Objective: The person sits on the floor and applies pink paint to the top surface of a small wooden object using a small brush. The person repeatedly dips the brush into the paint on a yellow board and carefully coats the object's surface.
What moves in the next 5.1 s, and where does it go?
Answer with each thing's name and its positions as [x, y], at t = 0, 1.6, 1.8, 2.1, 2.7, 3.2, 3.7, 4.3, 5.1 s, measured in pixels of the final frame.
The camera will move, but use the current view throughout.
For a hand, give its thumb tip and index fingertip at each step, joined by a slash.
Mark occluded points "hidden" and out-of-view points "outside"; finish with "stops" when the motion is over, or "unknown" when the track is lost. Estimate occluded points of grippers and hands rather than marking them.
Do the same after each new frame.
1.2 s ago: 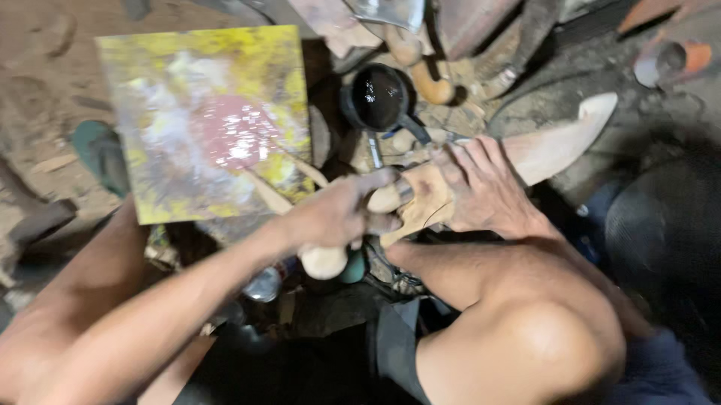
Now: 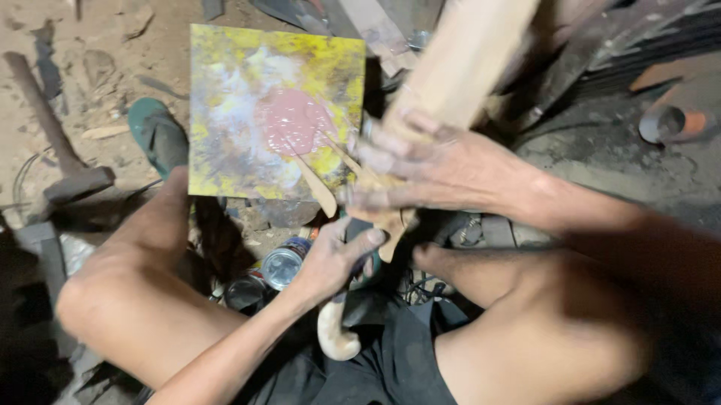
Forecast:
curved wooden knife handle with metal ferrule: [335, 315] [430, 178] [334, 162] [259, 185] [235, 211] [251, 228] [263, 225] [227, 228] hidden
long steel knife blade: hidden [313, 38] [229, 46] [172, 92] [202, 112] [191, 191] [190, 190] [206, 192] [149, 178]
wooden knife sheath: [445, 96] hidden [49, 166] stops
small hammer: hidden hidden hidden hidden hidden hidden hidden [387, 264] [300, 206]
right hand: [403, 187]/[346, 193] [405, 192]/[431, 111] [321, 182]/[332, 95] [252, 195]/[266, 113] [238, 237]/[231, 160] [373, 252]/[368, 240] [393, 269]/[390, 253] [390, 275]/[387, 249] [303, 247]/[314, 196]

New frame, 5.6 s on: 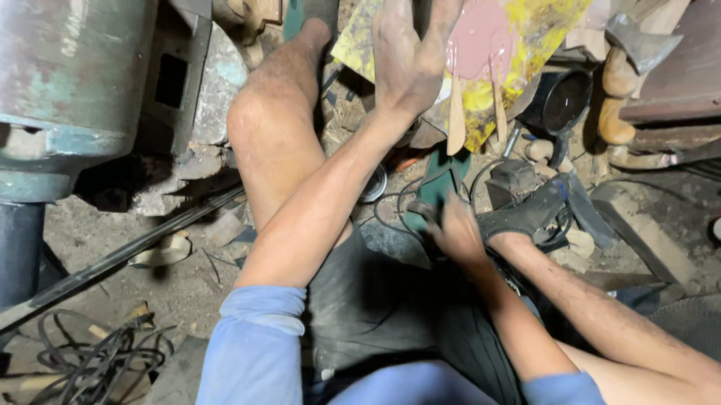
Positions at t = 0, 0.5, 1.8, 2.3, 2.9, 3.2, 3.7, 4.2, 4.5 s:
curved wooden knife handle with metal ferrule: hidden [447, 170] [559, 224] [489, 188] [497, 157] [502, 147] [474, 149] [495, 152] [492, 140]
long steel knife blade: [421, 20] [387, 121] [352, 178] [367, 154] stops
left hand: outside outside [411, 127]/[374, 110] [518, 166]/[527, 136] [493, 141]/[504, 102] [503, 145]/[506, 108] [468, 119]/[488, 105] [492, 132]/[504, 107] [499, 143]/[487, 119]
right hand: [423, 224]/[449, 186] [431, 188]/[470, 139] [603, 231]/[624, 138] [576, 199]/[634, 106] [495, 176]/[555, 95] [475, 183]/[546, 108] [520, 174]/[573, 99] [493, 171]/[524, 110] [476, 178]/[520, 111]

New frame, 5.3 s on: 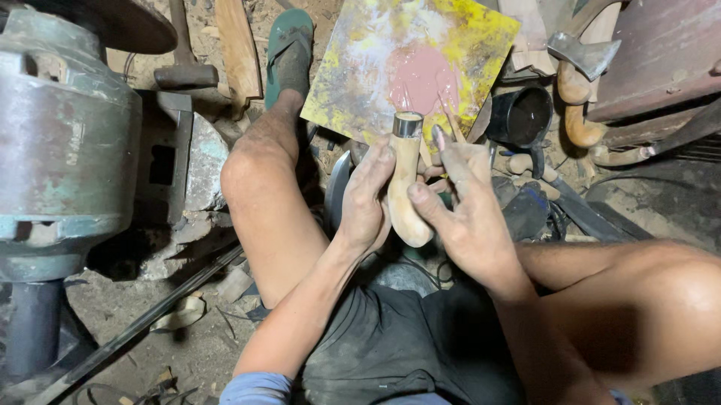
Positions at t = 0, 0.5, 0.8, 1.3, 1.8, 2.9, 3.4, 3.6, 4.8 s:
curved wooden knife handle with metal ferrule: [406, 180] [384, 160] [379, 164] [372, 163] [371, 162] [379, 146] [377, 160] [380, 158] [374, 163]
left hand: [388, 151]/[408, 133] [381, 144]/[381, 128] [367, 137]/[376, 123] [354, 132]/[373, 131] [352, 138]/[366, 126] [378, 152]/[377, 131] [349, 145]/[371, 123] [355, 150]/[375, 127] [351, 155]/[368, 128]
right hand: [412, 192]/[434, 135] [458, 174]/[462, 143] [465, 138]/[468, 116] [458, 119]/[457, 96] [473, 106]/[470, 90] [387, 165]/[394, 133] [400, 160]/[408, 117] [394, 159]/[397, 121] [397, 161]/[393, 117]

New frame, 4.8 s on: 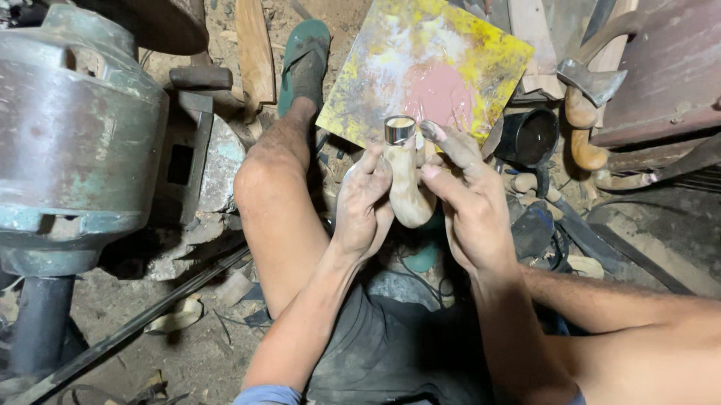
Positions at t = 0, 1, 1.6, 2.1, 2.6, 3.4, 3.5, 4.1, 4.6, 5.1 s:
curved wooden knife handle with metal ferrule: [406, 174] [398, 167] [426, 178] [431, 166] [419, 162] [425, 168] [425, 179] [412, 184] stops
left hand: [384, 165]/[400, 138] [387, 182]/[370, 165] [389, 168]/[388, 147] [421, 166]/[424, 129] [433, 169]/[410, 138] [430, 170]/[423, 142] [434, 173]/[424, 144] [429, 177]/[422, 145] [422, 172]/[410, 142] [427, 182]/[419, 154]
right hand: [431, 174]/[427, 129] [397, 200]/[423, 149] [451, 194]/[469, 154] [449, 183]/[447, 138] [443, 191]/[451, 134] [429, 188]/[458, 136] [456, 170]/[505, 106] [451, 177]/[432, 151] [477, 170]/[470, 128] [467, 163]/[426, 151]

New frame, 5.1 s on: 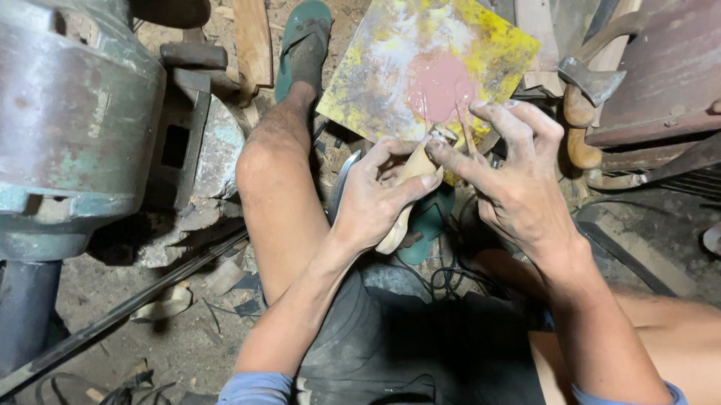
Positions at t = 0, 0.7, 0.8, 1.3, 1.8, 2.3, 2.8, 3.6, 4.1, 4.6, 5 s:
curved wooden knife handle with metal ferrule: [412, 186] [424, 188] [432, 196] [440, 201] [444, 200] [435, 183] [435, 194] [443, 187] [433, 186] [440, 188] [434, 186]
left hand: [433, 181]/[425, 153] [414, 161]/[420, 148] [425, 173]/[433, 152] [435, 178]/[447, 165] [428, 175]/[452, 171] [438, 170]/[442, 141] [436, 179]/[444, 146] [429, 180]/[441, 153] [433, 179]/[436, 147] [427, 179]/[443, 159] [415, 171]/[438, 148]
right hand: [474, 164]/[434, 150] [494, 174]/[533, 104] [464, 173]/[518, 102] [468, 162]/[496, 107] [494, 159]/[483, 116] [541, 197]/[588, 143] [464, 220]/[468, 153] [538, 175]/[511, 118] [463, 228]/[466, 155] [536, 193]/[549, 128] [469, 229]/[518, 162]

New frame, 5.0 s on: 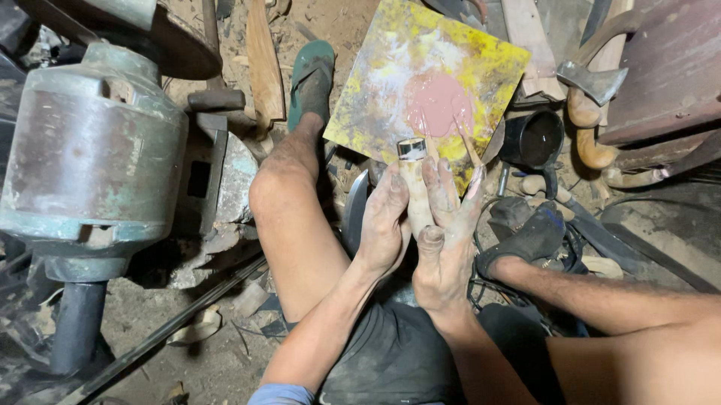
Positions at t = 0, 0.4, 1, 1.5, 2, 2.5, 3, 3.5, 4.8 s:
curved wooden knife handle with metal ferrule: [417, 191] [410, 200] [414, 189] [417, 195] [371, 159] [350, 169] [355, 172] [408, 89] [394, 82]
thin wooden applicator stick: [466, 141] [466, 141] [466, 141] [466, 141] [466, 141] [466, 141] [466, 141] [443, 127] [440, 89]
left hand: [396, 179]/[419, 156] [387, 177]/[418, 171] [402, 196]/[416, 165] [414, 214]/[422, 174] [368, 177]/[355, 137] [339, 172]/[338, 143] [346, 171]/[344, 142] [418, 113]/[400, 58] [408, 97]/[388, 54]
right hand: [437, 224]/[485, 161] [454, 239]/[512, 175] [479, 203]/[519, 151] [517, 197]/[500, 159] [404, 212]/[403, 190] [401, 229]/[395, 206] [399, 225]/[400, 222] [460, 158]/[476, 139] [473, 147]/[462, 137]

